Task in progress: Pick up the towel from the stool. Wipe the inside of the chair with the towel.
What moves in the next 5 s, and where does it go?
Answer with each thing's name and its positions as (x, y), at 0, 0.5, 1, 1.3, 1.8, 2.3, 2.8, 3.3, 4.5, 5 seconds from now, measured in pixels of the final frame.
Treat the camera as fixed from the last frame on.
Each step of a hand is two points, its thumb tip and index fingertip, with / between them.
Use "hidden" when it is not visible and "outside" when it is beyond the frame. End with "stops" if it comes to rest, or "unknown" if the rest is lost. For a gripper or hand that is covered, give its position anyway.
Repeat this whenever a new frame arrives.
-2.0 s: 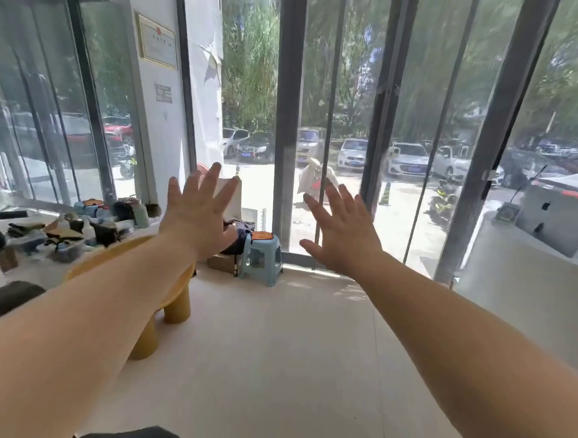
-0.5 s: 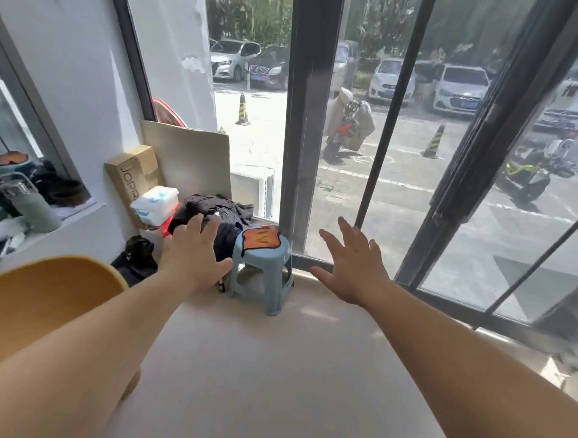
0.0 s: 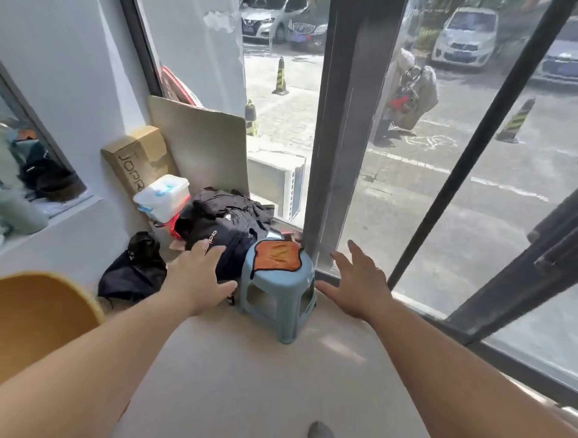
orange and purple towel with black trim: (277, 256) (277, 256) (277, 256) (278, 254) (274, 241) (245, 222) (168, 309) outside outside (49, 396)
left hand: (236, 282)/(222, 245) (252, 232)/(241, 221) (259, 240)/(251, 238) (267, 249)/(261, 248) (265, 233)/(260, 243) (224, 223)/(221, 235) (119, 330)/(132, 329) outside outside outside
right hand: (315, 281)/(330, 248) (298, 229)/(305, 217) (287, 236)/(295, 236) (286, 245)/(295, 248) (289, 236)/(289, 238) (269, 203)/(264, 196) (180, 272)/(182, 267) (34, 390)/(32, 391) outside (24, 408)/(38, 396)

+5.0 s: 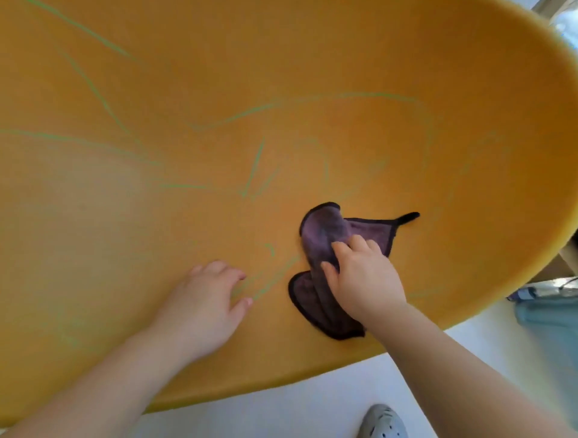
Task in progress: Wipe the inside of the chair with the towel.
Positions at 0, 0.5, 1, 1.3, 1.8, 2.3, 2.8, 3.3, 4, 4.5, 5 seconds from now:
orange and purple towel with black trim: (341, 264) (368, 249) (371, 249) (298, 293) (335, 231) (324, 237) (233, 316) (171, 270) (151, 285) (218, 211) (211, 222)
left hand: (254, 298)/(245, 277) (247, 303)/(247, 260) (241, 298)/(237, 268) (228, 292)/(221, 260) (193, 281)/(193, 271) (183, 278)/(187, 271) (155, 269)/(156, 240) (100, 277)/(106, 242) (69, 252)/(47, 219) (21, 346)/outside (26, 317)/outside
right hand: (324, 260)/(337, 254) (334, 242)/(340, 212) (336, 249)/(345, 217) (267, 291)/(271, 253) (293, 226)/(312, 196) (281, 242)/(305, 196) (212, 329)/(201, 287) (124, 276)/(143, 229) (84, 310)/(102, 252) (163, 225)/(193, 180) (163, 237)/(190, 181)

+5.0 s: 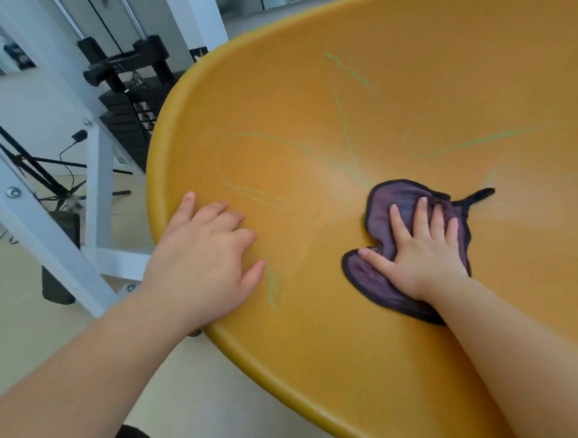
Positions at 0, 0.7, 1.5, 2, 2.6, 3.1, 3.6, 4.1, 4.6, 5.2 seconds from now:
orange and purple towel with black trim: (413, 248) (403, 236) (407, 238) (383, 229) (367, 226) (261, 226) (233, 195) (271, 168) (345, 190) (426, 226)
left hand: (261, 268)/(241, 255) (242, 261)/(239, 247) (219, 220)/(215, 184) (234, 230)/(223, 205) (236, 230)/(224, 209) (214, 209)/(207, 164) (210, 208)/(211, 199) (186, 200)/(207, 178) (190, 193)/(207, 192) (212, 221)/(211, 201)
right hand: (362, 248)/(394, 205) (362, 231)/(386, 197) (356, 228)/(399, 203) (352, 217)/(379, 192) (338, 214)/(355, 186) (254, 251)/(248, 216) (208, 225)/(220, 179) (236, 155)/(247, 126) (311, 168)/(326, 151) (384, 215)/(405, 196)

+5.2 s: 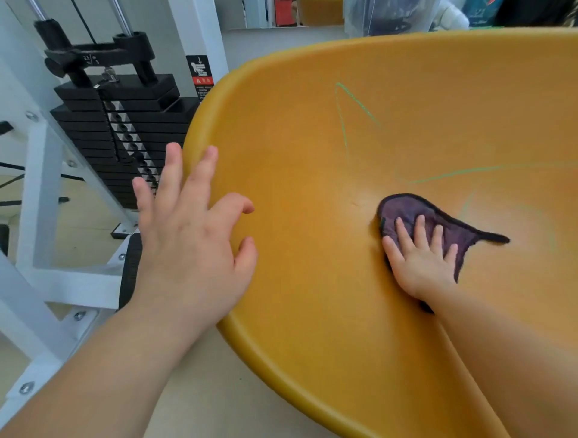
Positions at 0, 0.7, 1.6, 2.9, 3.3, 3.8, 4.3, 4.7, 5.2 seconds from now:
orange and purple towel with black trim: (423, 246) (408, 280) (396, 361) (380, 307) (486, 248) (420, 250) (366, 258) (367, 259) (378, 277)
left hand: (247, 242)/(244, 221) (296, 295)/(300, 267) (352, 312)/(352, 268) (354, 296)/(337, 265) (354, 284)/(334, 245) (345, 271)/(327, 232) (297, 143)/(302, 77) (293, 127)/(269, 47) (290, 162)/(250, 77)
right hand: (387, 235)/(400, 218) (372, 276)/(380, 248) (382, 384)/(364, 319) (346, 312)/(348, 270) (431, 235)/(469, 222) (389, 259)/(394, 228) (338, 263)/(333, 226) (340, 262)/(337, 226) (342, 271)/(353, 231)

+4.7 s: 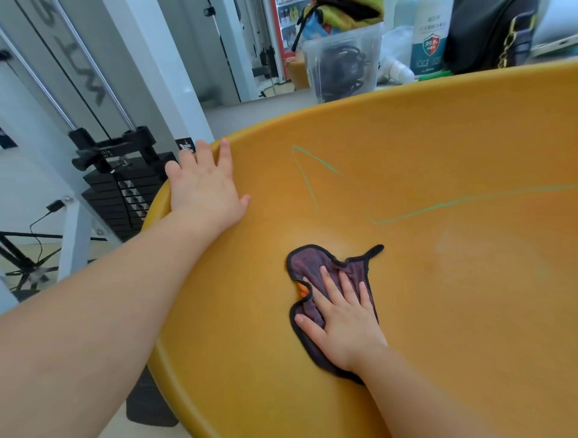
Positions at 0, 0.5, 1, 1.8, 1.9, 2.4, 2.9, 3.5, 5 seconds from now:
orange and purple towel with black trim: (332, 307) (341, 327) (322, 254) (349, 207) (279, 208) (270, 188) (259, 165) (217, 212) (287, 358)
left hand: (250, 193)/(219, 135) (220, 234)/(189, 169) (239, 227)/(240, 172) (226, 202)/(241, 175) (217, 198)/(236, 159) (203, 167)/(204, 176) (161, 126)/(185, 112) (157, 121)/(179, 113) (102, 238)/(133, 196)
right hand: (301, 314)/(305, 275) (299, 323)/(319, 279) (286, 260)/(315, 220) (311, 205)/(342, 180) (248, 235)/(252, 196) (226, 221)/(245, 169) (220, 180)/(236, 141) (173, 236)/(185, 189) (229, 353)/(237, 296)

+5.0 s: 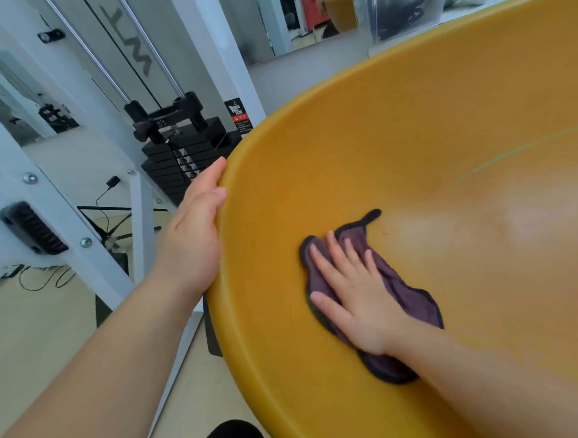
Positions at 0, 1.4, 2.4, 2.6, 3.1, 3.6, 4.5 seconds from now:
orange and purple towel with black trim: (368, 294) outside outside outside outside outside outside
left hand: (214, 186)/(223, 151) (400, 241)/(386, 214) unknown
right hand: (315, 290)/(314, 243) (517, 266)/(538, 229) outside/(534, 345) outside outside outside outside

